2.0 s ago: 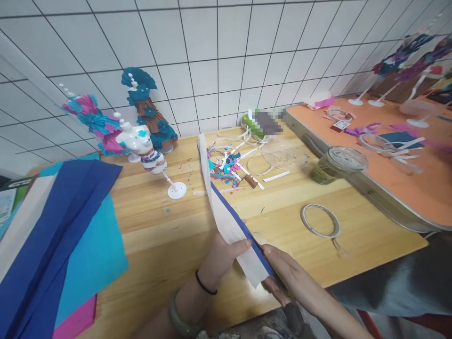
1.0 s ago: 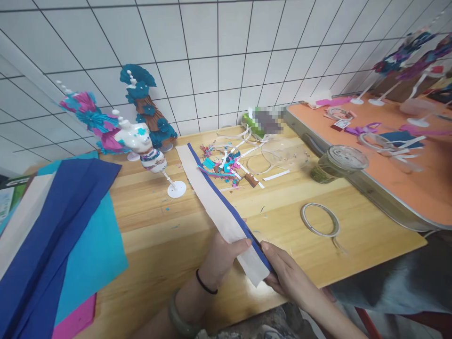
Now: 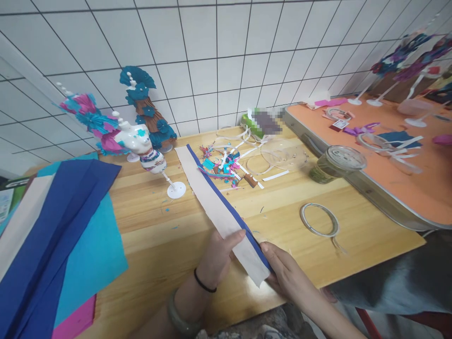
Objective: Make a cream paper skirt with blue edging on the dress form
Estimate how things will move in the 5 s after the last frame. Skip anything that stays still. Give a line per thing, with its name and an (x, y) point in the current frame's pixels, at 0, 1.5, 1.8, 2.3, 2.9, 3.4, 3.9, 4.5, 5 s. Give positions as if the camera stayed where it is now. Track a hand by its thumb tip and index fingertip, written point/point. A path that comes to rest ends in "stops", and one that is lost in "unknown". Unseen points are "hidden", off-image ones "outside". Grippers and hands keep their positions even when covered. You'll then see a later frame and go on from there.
yellow and green thread snips: hidden (266, 255) (268, 261) (269, 257) (275, 258) (271, 265) (264, 260) (261, 254) (262, 256)
right hand: (260, 242)/(257, 263) (264, 241)/(261, 271) (263, 245)/(263, 272) (269, 244)/(272, 270) (277, 244)/(275, 267) (267, 248)/(267, 283) (258, 241)/(255, 262) stops

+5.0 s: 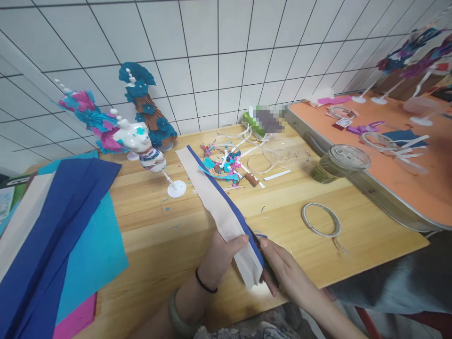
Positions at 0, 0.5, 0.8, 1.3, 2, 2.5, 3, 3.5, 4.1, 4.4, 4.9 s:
yellow and green thread snips: (263, 256) (263, 255) (261, 253) (257, 235) (257, 235) (256, 235) (256, 236) (257, 237) (264, 248) (276, 265) (290, 261)
left hand: (249, 236)/(246, 224) (251, 237)/(247, 224) (250, 236)/(246, 222) (251, 236)/(246, 223) (251, 238)/(246, 222) (244, 227)/(242, 218) (247, 230)/(242, 218) (247, 231)/(242, 219) (246, 231)/(243, 216) (244, 229)/(241, 215) (243, 228)/(238, 214)
right hand: (259, 239)/(254, 260) (258, 240)/(257, 261) (257, 239)/(256, 260) (258, 240)/(256, 259) (259, 240)/(257, 259) (259, 244)/(257, 262) (258, 245)/(254, 264) (259, 246)/(256, 265) (266, 247)/(270, 266) (272, 252)/(272, 277) (282, 243)/(279, 266)

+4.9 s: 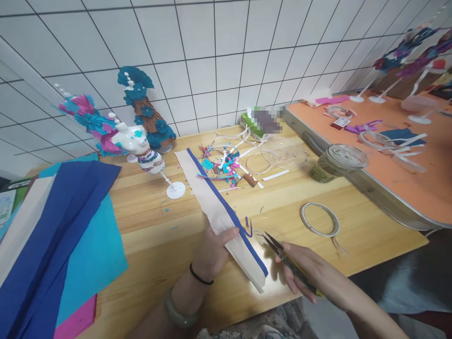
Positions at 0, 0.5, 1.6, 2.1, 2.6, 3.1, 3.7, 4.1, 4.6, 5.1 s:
yellow and green thread snips: (288, 261) (305, 250) (280, 261) (288, 256) (275, 258) (274, 239) (275, 226) (277, 242) (274, 269) (277, 268)
left hand: (241, 228)/(237, 215) (241, 229)/(236, 216) (247, 248)/(246, 223) (248, 241)/(243, 219) (238, 225)/(233, 212) (246, 236)/(243, 223) (248, 236)/(244, 222) (246, 232)/(240, 217) stops
right hand: (280, 243)/(278, 267) (292, 231)/(285, 252) (268, 240)/(267, 268) (278, 235)/(274, 260) (272, 246)/(266, 264) (256, 249)/(257, 241) (256, 230)/(267, 233) (270, 245)/(274, 254) (269, 250)/(264, 275) (278, 254)/(271, 277)

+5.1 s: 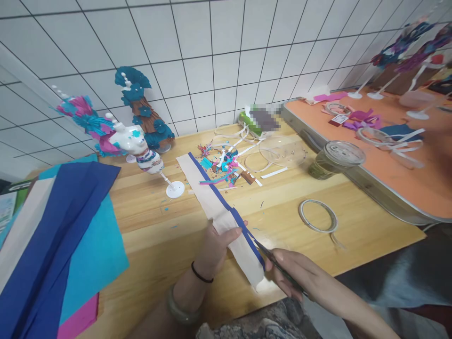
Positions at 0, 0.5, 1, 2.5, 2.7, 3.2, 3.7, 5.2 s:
yellow and green thread snips: (275, 264) (266, 257) (260, 253) (255, 250) stops
left hand: (244, 229)/(238, 215) (244, 231)/(244, 223) (245, 231)/(243, 225) (246, 231)/(243, 223) (246, 231)/(243, 222) (245, 231)/(242, 223) (246, 232)/(243, 224) (244, 230)/(238, 217)
right hand: (276, 250)/(270, 272) (261, 239)/(256, 262) (256, 237)/(250, 257) (252, 235)/(255, 256) (252, 234)/(254, 255) (252, 234)/(254, 255) (251, 235)/(255, 254) (255, 242)/(260, 265)

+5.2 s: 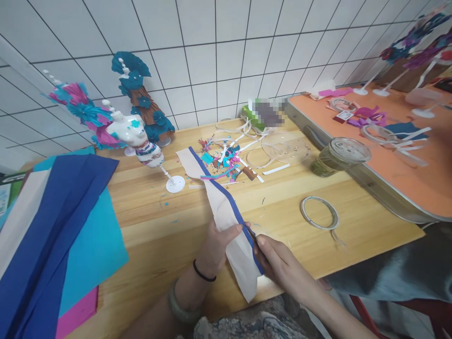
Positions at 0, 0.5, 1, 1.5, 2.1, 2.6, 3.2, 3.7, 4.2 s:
yellow and green thread snips: (258, 246) (278, 258) (274, 253) (323, 231) (272, 262) (266, 256) (262, 257) (258, 252) (258, 250)
right hand: (257, 238)/(260, 261) (268, 235)/(260, 264) (270, 236)/(263, 261) (314, 214)/(303, 232) (265, 239)/(258, 263) (256, 231)/(262, 268) (253, 233)/(254, 259) (253, 231)/(254, 256) (252, 231)/(254, 255)

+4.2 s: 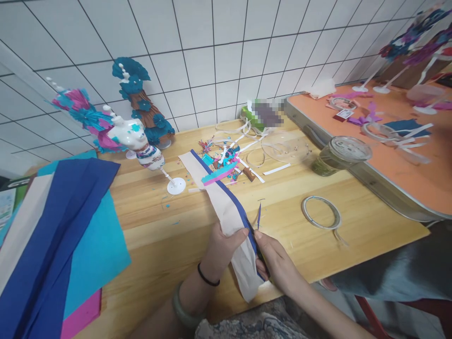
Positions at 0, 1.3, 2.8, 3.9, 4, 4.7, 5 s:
yellow and green thread snips: (259, 251) (258, 249) (254, 242) (261, 249) stops
right hand: (254, 232)/(256, 256) (253, 232)/(257, 255) (255, 240)/(263, 263) (253, 227)/(257, 255) stops

